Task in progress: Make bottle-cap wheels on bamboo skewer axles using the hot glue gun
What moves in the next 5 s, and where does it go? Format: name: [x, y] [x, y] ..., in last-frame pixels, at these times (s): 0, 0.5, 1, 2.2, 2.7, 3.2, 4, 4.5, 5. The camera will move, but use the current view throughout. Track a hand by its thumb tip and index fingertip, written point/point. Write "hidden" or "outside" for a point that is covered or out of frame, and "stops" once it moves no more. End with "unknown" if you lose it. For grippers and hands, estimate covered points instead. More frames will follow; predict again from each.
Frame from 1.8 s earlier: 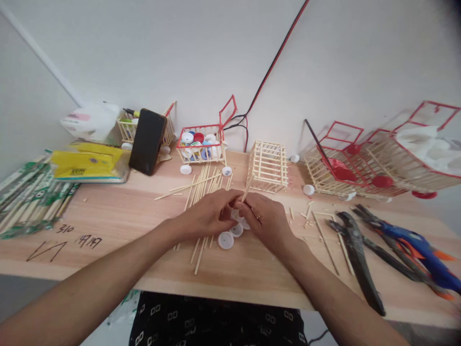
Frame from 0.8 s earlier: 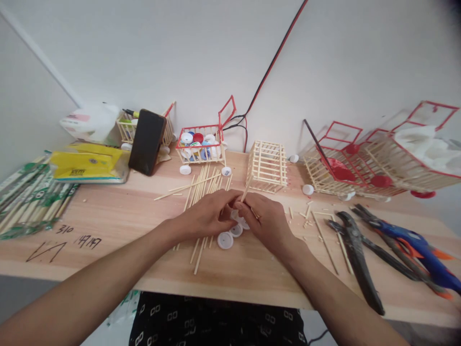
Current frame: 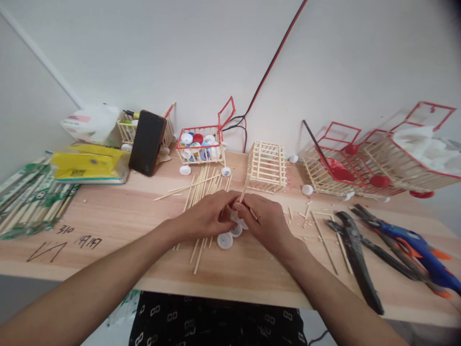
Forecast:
white bottle cap: [235, 215] [235, 215] [235, 215] [236, 211] [241, 206] [250, 191] [236, 188] stops
bamboo skewer: [243, 194] [243, 194] [243, 194] [249, 192] [257, 185] [269, 172] [253, 172] [259, 170] [258, 172]
left hand: [233, 222]/[239, 213] [233, 222]/[237, 213] [234, 222]/[238, 213] [234, 218]/[248, 195] [240, 213]/[255, 190] [249, 197]/[261, 173] [234, 194]/[245, 174] [238, 191]/[244, 179] [239, 193]/[242, 183]
right hand: [237, 206]/[237, 212] [237, 205]/[237, 212] [237, 205]/[238, 211] [241, 201]/[242, 211] [249, 194]/[247, 203] [258, 181]/[255, 188] [243, 181]/[240, 185] [246, 178]/[245, 185] [246, 180]/[244, 187]

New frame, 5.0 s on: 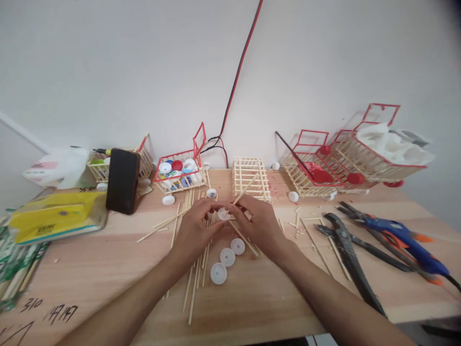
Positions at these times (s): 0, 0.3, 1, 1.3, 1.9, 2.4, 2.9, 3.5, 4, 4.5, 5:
left hand: [226, 220]/[227, 208] [228, 221]/[227, 210] [228, 223]/[228, 213] [227, 223]/[229, 214] [227, 222]/[227, 213] [227, 223]/[229, 214] [227, 224]/[230, 216] stops
right hand: [229, 207]/[230, 212] [229, 209]/[228, 212] [228, 210]/[228, 215] [228, 211]/[229, 216] [229, 210]/[229, 210] [228, 210]/[234, 217] [228, 211]/[235, 218] stops

